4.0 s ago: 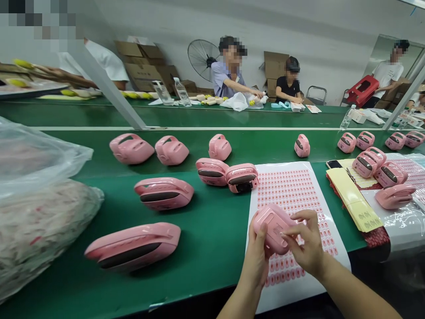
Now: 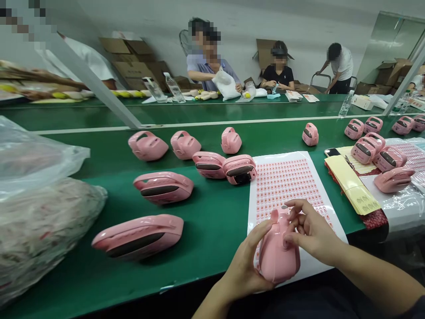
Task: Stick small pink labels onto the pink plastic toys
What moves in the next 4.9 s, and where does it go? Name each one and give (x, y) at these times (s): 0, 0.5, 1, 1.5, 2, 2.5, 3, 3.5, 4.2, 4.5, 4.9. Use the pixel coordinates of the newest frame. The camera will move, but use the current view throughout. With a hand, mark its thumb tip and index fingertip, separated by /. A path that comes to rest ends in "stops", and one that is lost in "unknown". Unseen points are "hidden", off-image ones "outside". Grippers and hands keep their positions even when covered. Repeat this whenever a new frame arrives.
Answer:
pink plastic toy with handle: (279, 251) (277, 251) (278, 255) (280, 254) (282, 231) (270, 227) (263, 233) (262, 210) (271, 206) stops
left hand: (277, 277)/(272, 228) (279, 274)/(269, 227) (278, 281)/(268, 227) (285, 279)/(276, 241) (265, 259)/(256, 216) (241, 242)/(250, 220) (185, 303)/(245, 207) (222, 207)/(249, 197) (231, 206)/(257, 191) (247, 205)/(255, 193) (251, 200)/(263, 195)
right hand: (286, 241)/(284, 210) (290, 236)/(283, 219) (289, 238)/(276, 227) (281, 224)/(281, 198) (298, 217)/(290, 191) (293, 241)/(292, 192) (286, 300)/(304, 199) (310, 190)/(281, 173) (295, 179)/(275, 190) (294, 181)/(273, 193) (289, 179)/(274, 187)

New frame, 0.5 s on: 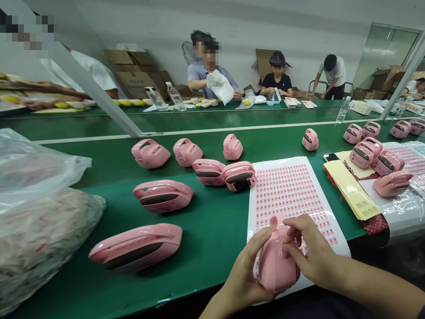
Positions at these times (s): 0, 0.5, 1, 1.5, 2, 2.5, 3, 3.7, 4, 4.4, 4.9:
pink plastic toy with handle: (278, 259) (278, 263) (280, 262) (282, 238) (270, 234) (263, 241) (262, 217) (271, 213) (271, 215) (271, 213) (284, 204)
left hand: (280, 284)/(269, 235) (278, 291)/(268, 235) (286, 289)/(276, 248) (266, 267)/(256, 223) (241, 250)/(251, 227) (186, 313)/(246, 214) (222, 215)/(249, 204) (231, 214)/(257, 198) (247, 212)/(255, 200) (251, 207)/(263, 201) (272, 186)/(279, 192)
right hand: (291, 243)/(283, 226) (289, 245)/(276, 235) (281, 231)/(281, 204) (298, 224)/(290, 197) (293, 248)/(292, 198) (286, 309)/(303, 205) (309, 196)/(281, 180) (294, 184)/(275, 196) (293, 186)/(273, 199) (289, 185)/(274, 194) (288, 181)/(292, 172)

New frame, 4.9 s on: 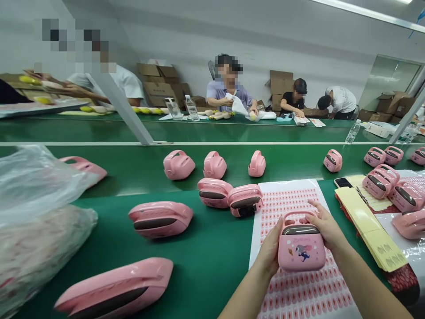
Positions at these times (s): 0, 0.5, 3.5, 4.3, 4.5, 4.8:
pink plastic toy with handle: (301, 245) (284, 156) (316, 167) stops
pink plastic toy with handle: (257, 164) (257, 164) (270, 266) (286, 267) stops
left hand: (284, 216)/(291, 224) (282, 213)/(292, 222) (248, 252)/(262, 237) (274, 259)/(270, 243) (272, 261)/(268, 243) (268, 259)/(266, 242)
right hand: (304, 213)/(306, 199) (292, 153)/(301, 145) (385, 234)/(388, 240) (300, 267)/(304, 265) (293, 269)/(297, 266) (290, 264)/(296, 265)

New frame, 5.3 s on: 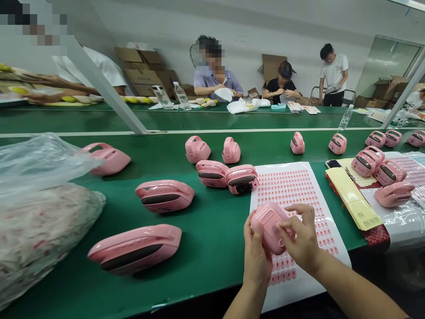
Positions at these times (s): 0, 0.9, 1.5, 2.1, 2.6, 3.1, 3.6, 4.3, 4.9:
pink plastic toy with handle: (272, 228) (264, 236) (269, 236) (268, 238) (247, 242) (261, 248) (276, 269) (274, 267) (279, 192)
left hand: (256, 219)/(257, 212) (244, 231)/(258, 217) (251, 235)/(265, 218) (257, 235)/(266, 218) (222, 245)/(236, 227) (263, 265)/(238, 227) (267, 300)/(259, 252) (262, 303)/(257, 257) (268, 215)/(261, 194)
right hand: (281, 226)/(281, 229) (293, 249)/(302, 225) (284, 230)/(296, 218) (290, 235)/(296, 223) (294, 261)/(298, 235) (300, 245)/(305, 218) (286, 254)/(275, 214) (295, 242)/(287, 214) (289, 179)/(288, 175)

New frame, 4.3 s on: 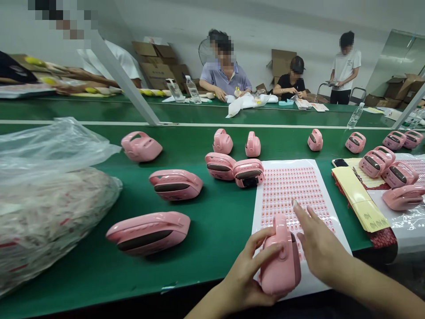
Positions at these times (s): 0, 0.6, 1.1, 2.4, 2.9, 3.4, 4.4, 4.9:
pink plastic toy with handle: (279, 260) (284, 184) (286, 140) (308, 139) stops
pink plastic toy with handle: (252, 144) (252, 144) (252, 144) hidden hidden (278, 235) (277, 228) (287, 225)
left hand: (265, 294)/(262, 249) (273, 209)/(267, 189) (277, 205)/(282, 204) unknown
right hand: (300, 237)/(294, 209) (295, 176)/(294, 171) (290, 134)/(296, 131) (320, 205)/(321, 197) (364, 207)/(367, 212) (367, 207)/(368, 211) (371, 206)/(371, 213) (292, 217)/(295, 218)

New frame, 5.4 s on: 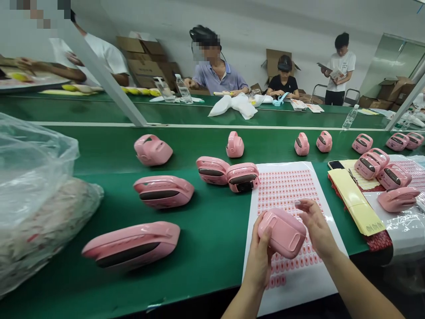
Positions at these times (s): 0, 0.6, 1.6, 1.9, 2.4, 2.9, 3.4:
pink plastic toy with handle: (282, 232) (279, 235) (276, 236) (277, 237) (279, 235) (283, 230) (272, 239)
small silvery sticker: (297, 203) (296, 204) (298, 200) (298, 201) (300, 198) (305, 197) (283, 233)
left hand: (268, 222)/(267, 212) (274, 232)/(260, 216) (273, 236)/(258, 216) (274, 236)/(261, 219) (261, 231)/(262, 216) (254, 226)/(260, 221) (258, 226)/(256, 216)
right hand: (298, 214)/(296, 206) (296, 227)/(298, 207) (297, 225)/(301, 203) (296, 229)/(301, 205) (300, 221)/(304, 201) (307, 214)/(308, 198) (284, 227)/(286, 228)

